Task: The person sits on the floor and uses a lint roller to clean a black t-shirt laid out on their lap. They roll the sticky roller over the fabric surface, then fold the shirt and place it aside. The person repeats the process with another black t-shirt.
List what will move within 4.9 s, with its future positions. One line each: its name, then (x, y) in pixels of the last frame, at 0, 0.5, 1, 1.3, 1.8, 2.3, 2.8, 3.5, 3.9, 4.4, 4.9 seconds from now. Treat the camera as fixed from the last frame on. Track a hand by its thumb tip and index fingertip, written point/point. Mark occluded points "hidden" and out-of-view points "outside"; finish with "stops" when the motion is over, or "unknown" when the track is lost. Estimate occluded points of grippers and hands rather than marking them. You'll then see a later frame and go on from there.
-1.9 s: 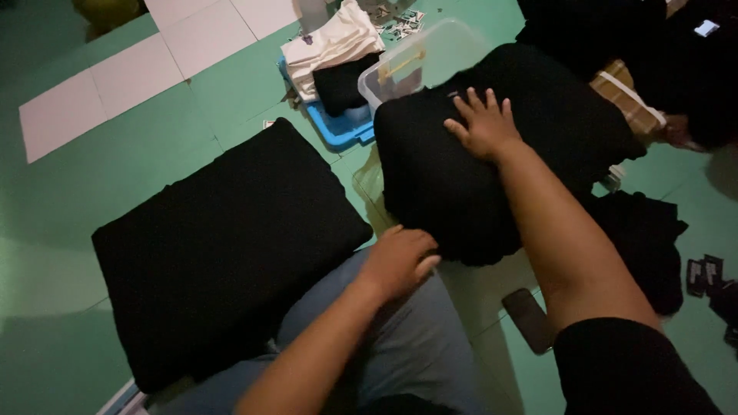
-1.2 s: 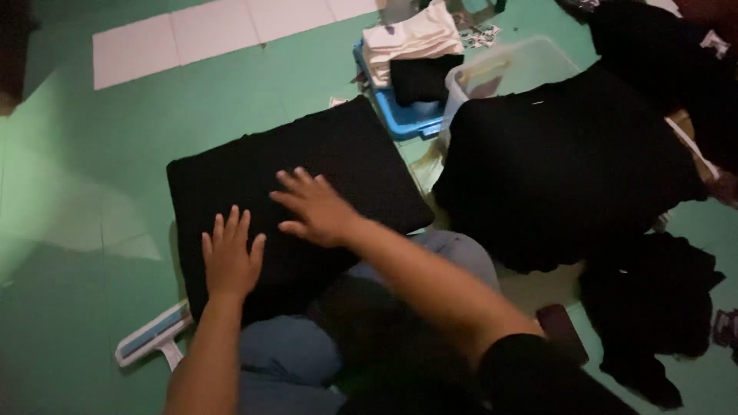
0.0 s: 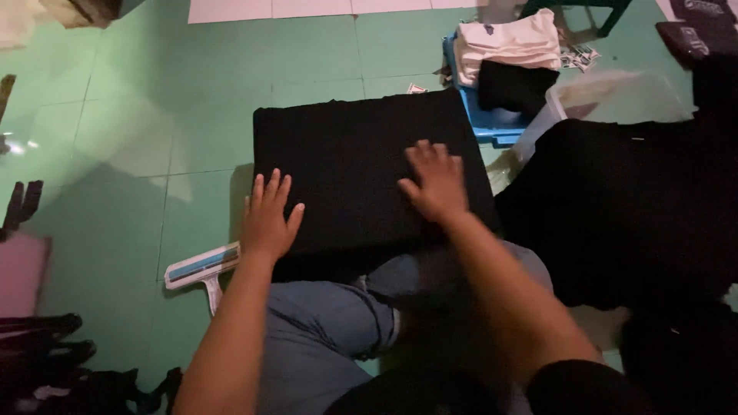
white lint roller: (204, 267) (204, 267) (204, 267) (204, 267) (204, 267) (204, 267) (202, 271) (199, 277) (196, 267) (309, 210) (368, 188)
left hand: (300, 206)/(287, 179) (263, 224)/(259, 230) (254, 245)/(250, 247) (251, 260)/(248, 260) (249, 230)/(238, 229) (282, 120)/(267, 99) (285, 116)/(275, 117) (237, 259)/(219, 249) (208, 275)/(189, 261) (331, 221)/(297, 186) (384, 213)/(343, 187)
right hand: (402, 181)/(410, 149) (466, 203)/(479, 205) (490, 207)/(502, 202) (494, 216)/(505, 213) (495, 196)/(505, 185) (444, 101)/(447, 93) (447, 95)/(453, 94) (386, 194)/(388, 160) (386, 199)/(387, 165) (356, 200)/(326, 210) (437, 181)/(406, 173)

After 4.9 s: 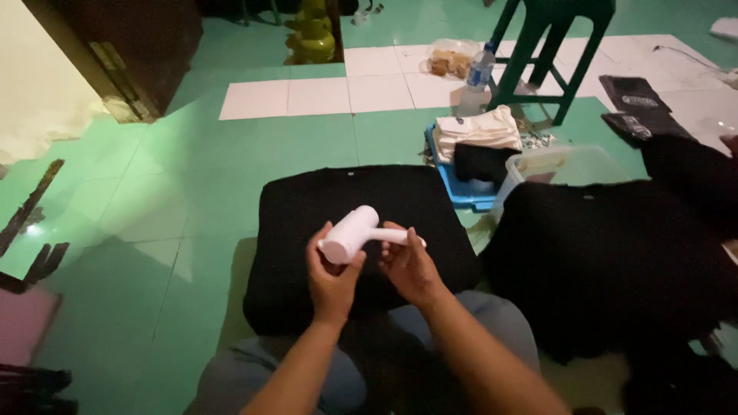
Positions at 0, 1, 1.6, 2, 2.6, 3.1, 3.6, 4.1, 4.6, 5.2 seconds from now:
white lint roller: (352, 234) (425, 186) (446, 185) (404, 191) (388, 205) (435, 196) (389, 213) (427, 200) (387, 227) (404, 222)
left hand: (365, 254)/(330, 231) (311, 202)/(299, 187) stops
right hand: (413, 230)/(387, 225) (449, 179)/(449, 179) (465, 175)/(467, 176) (418, 180)/(419, 179) (410, 192)/(405, 195) (456, 183)/(456, 186) (410, 200)/(407, 203) (449, 191)/(449, 194) (418, 215)/(417, 216) (440, 213)/(438, 213)

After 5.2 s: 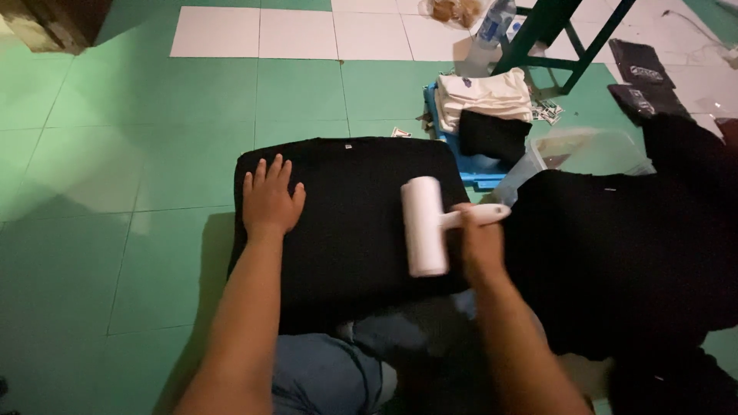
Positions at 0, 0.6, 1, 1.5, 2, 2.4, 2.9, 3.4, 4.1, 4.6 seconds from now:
white lint roller: (426, 226) (469, 227) (452, 217) (409, 225) (460, 223) (445, 217) (422, 228) (441, 213) (444, 220) (421, 229)
right hand: (460, 208)/(456, 207) (499, 207)/(495, 209) (478, 201)/(475, 206) (431, 203)/(430, 206) (492, 203)/(488, 207) (484, 201)/(471, 206) (451, 206)/(450, 211) (481, 196)/(477, 200) (467, 200)/(467, 204) (446, 207)/(444, 209)

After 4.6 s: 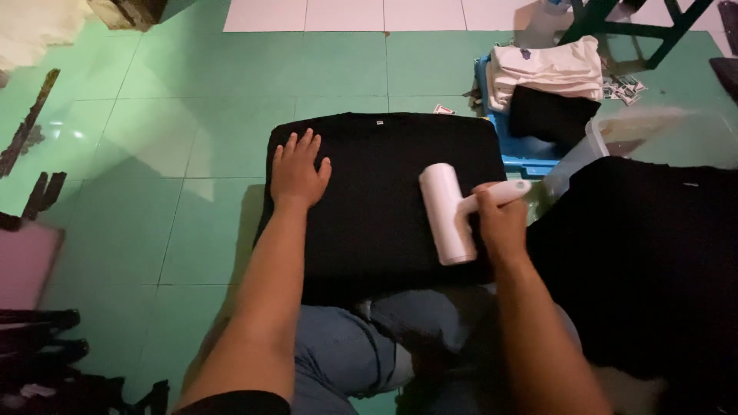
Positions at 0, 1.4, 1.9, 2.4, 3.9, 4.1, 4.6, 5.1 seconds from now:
white lint roller: (447, 213) (439, 171) (511, 164) (456, 179) (317, 182) (320, 157) (270, 132) (312, 152)
left hand: (327, 160)/(317, 140) (329, 160)/(319, 138) (330, 161)/(319, 138) (384, 237)/(386, 242) (287, 164)/(283, 173) (291, 136)/(287, 147) (237, 115)/(238, 127) (284, 122)/(279, 137)
right hand: (477, 191)/(474, 193) (472, 154)/(473, 158) (548, 142)/(547, 148) (497, 202)/(498, 189) (433, 210)/(448, 180) stops

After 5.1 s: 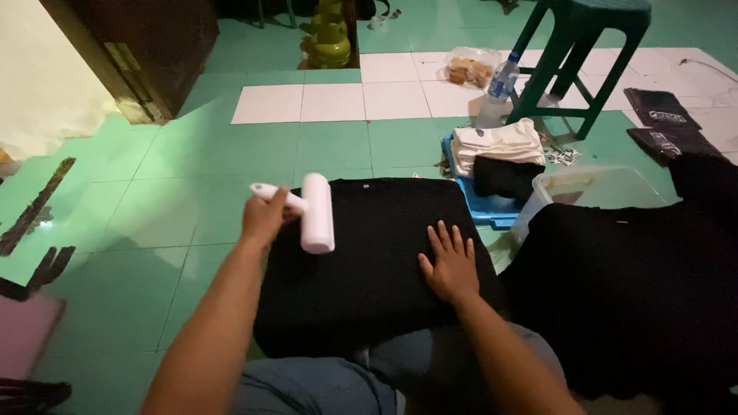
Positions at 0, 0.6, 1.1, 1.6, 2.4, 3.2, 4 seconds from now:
white lint roller: (316, 213) (273, 234) (327, 230) (304, 242) (320, 243) (279, 250) (317, 256)
left hand: (294, 190)/(288, 202) (243, 220)/(238, 228) (292, 213)/(295, 219) (280, 222)/(271, 230) (297, 222)/(292, 232) (247, 240)/(242, 247) (288, 240)/(293, 250)

